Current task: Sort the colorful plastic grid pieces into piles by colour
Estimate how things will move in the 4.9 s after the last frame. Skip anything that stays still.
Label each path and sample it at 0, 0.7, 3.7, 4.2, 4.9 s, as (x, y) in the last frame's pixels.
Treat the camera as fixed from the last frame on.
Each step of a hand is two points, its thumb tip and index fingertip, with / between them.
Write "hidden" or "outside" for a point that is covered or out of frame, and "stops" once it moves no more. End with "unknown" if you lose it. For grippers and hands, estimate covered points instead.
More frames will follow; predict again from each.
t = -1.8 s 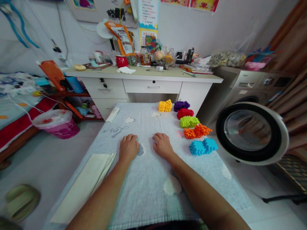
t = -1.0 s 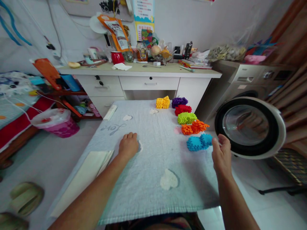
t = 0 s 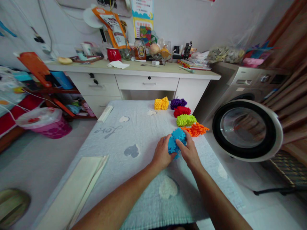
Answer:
blue plastic grid pieces: (177, 142) (153, 136) (144, 147) stops
orange plastic grid pieces: (196, 130) (192, 131) (164, 139) stops
lime green plastic grid pieces: (186, 121) (186, 121) (154, 128) (157, 129) (151, 128)
red plastic grid pieces: (182, 112) (182, 112) (179, 113) (173, 117) (164, 123)
left hand: (174, 153)/(171, 135) (149, 137)/(139, 124) (143, 126)/(136, 113) (152, 139)/(150, 126) (153, 138)/(149, 124)
right hand: (176, 140)/(181, 130) (200, 123)/(212, 120) (183, 106)/(190, 104) (175, 115)/(177, 114) (160, 122)/(159, 116)

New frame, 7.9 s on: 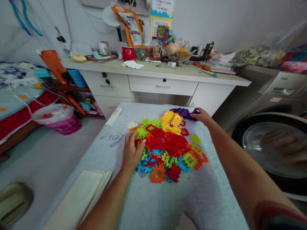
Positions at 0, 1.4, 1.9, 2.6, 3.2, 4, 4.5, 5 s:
yellow plastic grid pieces: (172, 121) (171, 119) (171, 119) (167, 122) (166, 124) (165, 135) (164, 141) (164, 140)
purple plastic grid pieces: (186, 114) (183, 126) (169, 130) (159, 138) (157, 140) (150, 141) (148, 142) hidden
right hand: (189, 117)/(192, 112) (186, 122)/(188, 120) (167, 139)/(167, 131) (164, 116)/(169, 110) (166, 129)/(164, 122) (158, 121)/(162, 113) (167, 136)/(162, 130) (187, 136)/(191, 129)

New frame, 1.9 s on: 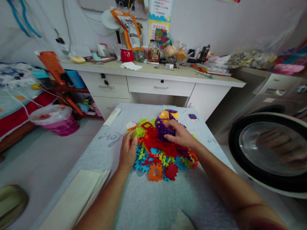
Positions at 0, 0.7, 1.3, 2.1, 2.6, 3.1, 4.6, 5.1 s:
yellow plastic grid pieces: (168, 116) (165, 122) (163, 124) (163, 135) (161, 140) (162, 140) hidden hidden
purple plastic grid pieces: (166, 129) (157, 137) (154, 139) (147, 140) (146, 141) hidden hidden hidden
left hand: (135, 138)/(135, 132) (142, 141)/(138, 134) (138, 138)/(138, 133) stops
right hand: (164, 137)/(164, 130) (162, 116)/(167, 111) (163, 128)/(161, 122) (156, 121)/(160, 113) (164, 135)/(160, 129) (184, 135)/(188, 129) (170, 118)/(173, 121) (159, 121)/(164, 117)

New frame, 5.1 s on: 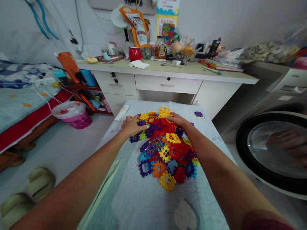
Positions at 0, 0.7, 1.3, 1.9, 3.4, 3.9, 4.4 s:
left hand: (148, 126)/(140, 118) (151, 119)/(152, 115) (149, 118)/(143, 115) (160, 127)/(161, 112) (166, 147)/(158, 120) (157, 156)/(148, 128) (161, 193)/(158, 155)
right hand: (165, 118)/(170, 113) (152, 122)/(151, 113) (156, 117)/(161, 111) (164, 132)/(163, 121) (166, 135)/(172, 125) (178, 149)/(189, 127) (177, 173)/(176, 146)

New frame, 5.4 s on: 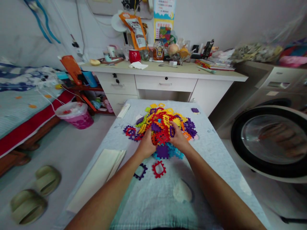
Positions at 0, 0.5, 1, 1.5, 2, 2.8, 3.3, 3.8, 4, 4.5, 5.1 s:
mixed-colour pile of grid pieces: (162, 130) (162, 129) (163, 132) (165, 133) (165, 140) (165, 138) (166, 137) (163, 138) (163, 137) (163, 129) (162, 132)
left hand: (161, 144)/(156, 126) (153, 126)/(151, 114) (157, 143)/(143, 124) (162, 139)/(155, 118) (157, 127)/(156, 111) (164, 164)/(159, 136) (161, 137)/(157, 124) (152, 178)/(147, 148) (162, 176)/(156, 145) (167, 149)/(164, 134) (149, 124)/(149, 120)
right hand: (162, 138)/(168, 121) (167, 113)/(172, 106) (166, 111)/(171, 109) (164, 116)/(162, 117) (170, 115)/(169, 114) (171, 126)/(174, 117) (164, 120)/(163, 111) (188, 177)/(188, 144) (181, 171)/(182, 140) (178, 148)/(177, 133) (163, 116)/(166, 111)

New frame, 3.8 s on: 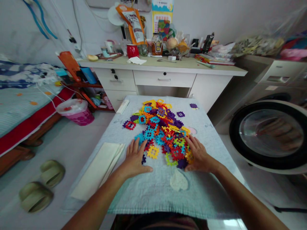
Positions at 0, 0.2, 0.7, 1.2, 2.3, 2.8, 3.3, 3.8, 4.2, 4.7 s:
mixed-colour pile of grid pieces: (161, 132) (161, 131) (161, 124) (160, 126) (162, 130) (162, 130) (159, 133) (161, 133) stops
left hand: (150, 169)/(145, 141) (160, 168)/(154, 139) (165, 142)/(162, 128) (148, 119)/(147, 115) (142, 121)/(137, 116) (140, 119)/(137, 115) (139, 120)/(137, 116) (140, 119)/(135, 115) (140, 119)/(134, 114) (142, 120)/(138, 115)
right hand: (184, 169)/(185, 137) (178, 162)/(180, 134) (175, 142)/(174, 127) (161, 110)/(164, 106) (159, 109)/(160, 109) (151, 101)/(152, 104) (144, 107)/(146, 104) (153, 117)/(150, 115) (166, 106)/(163, 106) (184, 108)/(186, 107)

